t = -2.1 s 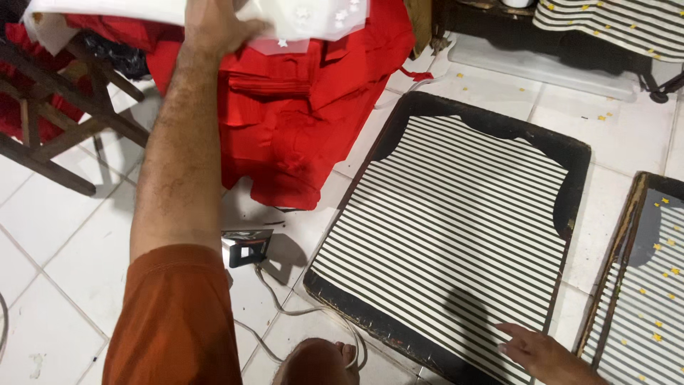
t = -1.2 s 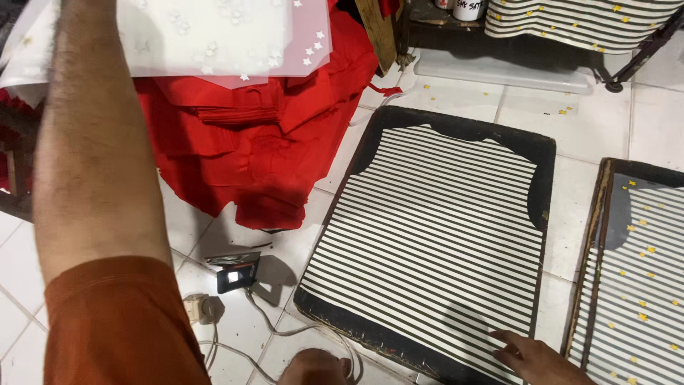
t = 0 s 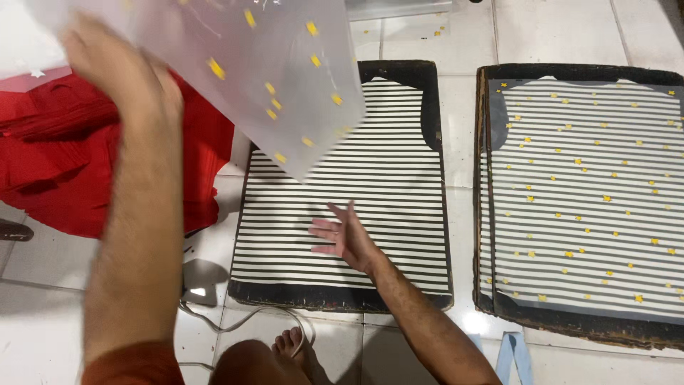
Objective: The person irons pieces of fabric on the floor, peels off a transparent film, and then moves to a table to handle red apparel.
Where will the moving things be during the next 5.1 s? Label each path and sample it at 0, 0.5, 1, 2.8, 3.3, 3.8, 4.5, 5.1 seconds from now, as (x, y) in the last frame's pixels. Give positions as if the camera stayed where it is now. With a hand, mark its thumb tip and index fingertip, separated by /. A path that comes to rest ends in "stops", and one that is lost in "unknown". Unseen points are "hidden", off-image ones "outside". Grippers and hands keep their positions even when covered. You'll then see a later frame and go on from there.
transparent film with yellow stars: (262, 64) (265, 159) (266, 177) (286, 244) (292, 280) (298, 317) (298, 317) (243, 279)
left hand: (86, 29)/(84, 19) (265, 240)/(262, 243) (255, 268)/(237, 268) unknown
right hand: (356, 203)/(331, 208) (399, 230)/(409, 228) (439, 267)/(443, 261) (357, 275)/(360, 252) unknown

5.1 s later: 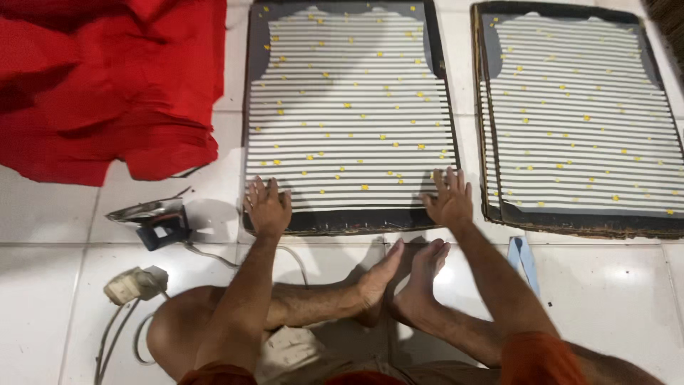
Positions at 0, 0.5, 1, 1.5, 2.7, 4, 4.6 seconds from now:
transparent film with yellow stars: (347, 102) (420, 54) (415, 72) (327, 112) (305, 127) (315, 59) (332, 57)
left hand: (289, 196)/(274, 183) (293, 207)/(276, 195) (263, 204)/(247, 192) (250, 207)/(236, 200) (258, 226)/(254, 223) (262, 225)/(255, 215) (263, 228)/(255, 216)
right hand: (422, 203)/(437, 176) (425, 212)/(434, 188) (448, 205)/(467, 198) (457, 197)/(469, 195) (455, 198)/(467, 199) (432, 202)/(440, 187) (436, 207)/(443, 189)

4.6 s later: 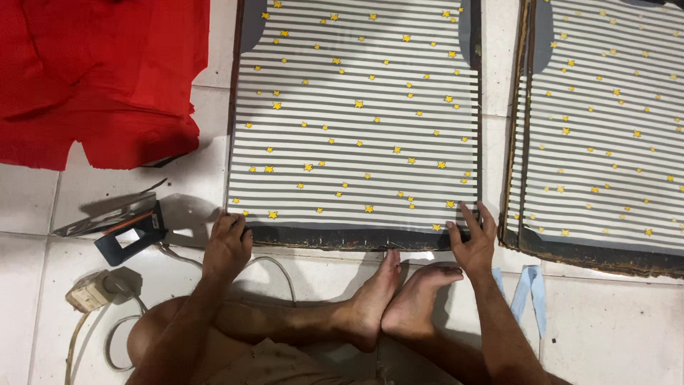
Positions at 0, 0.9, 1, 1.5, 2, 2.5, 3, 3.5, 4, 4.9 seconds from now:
left hand: (251, 237)/(243, 222) (252, 240)/(245, 226) (251, 235)/(232, 232) (238, 218)/(226, 223) (241, 224)/(228, 220) (245, 223)/(231, 220) (242, 220)/(233, 220) (241, 219)/(231, 222) (239, 220)/(238, 226) (240, 220)/(240, 225)
right hand: (450, 228)/(462, 209) (453, 233)/(466, 213) (461, 227)/(476, 211) (467, 220)/(481, 212) stops

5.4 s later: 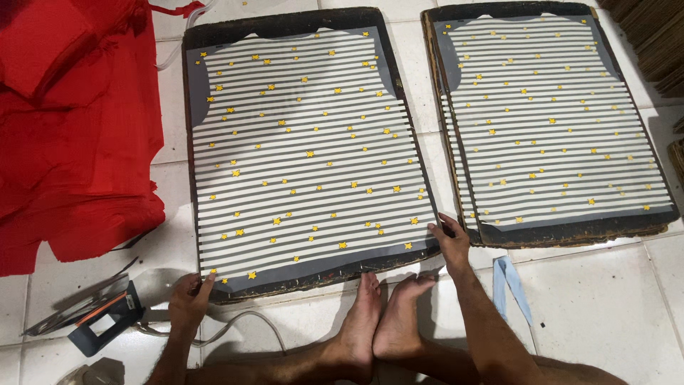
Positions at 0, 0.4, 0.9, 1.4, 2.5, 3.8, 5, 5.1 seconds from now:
left hand: (213, 282)/(215, 290) (212, 282)/(214, 288) (212, 283)/(213, 291) (219, 277)/(206, 282) (220, 281)/(207, 285) (211, 282)/(210, 284) (211, 279)/(201, 283) (212, 281)/(204, 282)

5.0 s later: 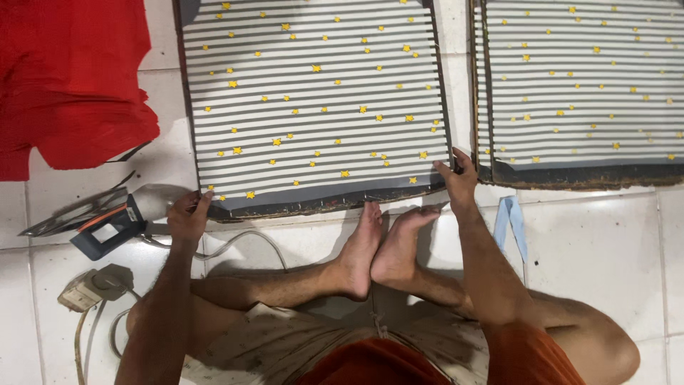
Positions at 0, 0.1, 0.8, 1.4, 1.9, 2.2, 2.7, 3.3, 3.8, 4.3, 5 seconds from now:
left hand: (212, 195)/(202, 198) (213, 196)/(205, 198) (210, 193)/(205, 196) (213, 196)/(208, 199) (193, 195)/(206, 203) (217, 194)/(211, 197) (211, 194)/(207, 197) stops

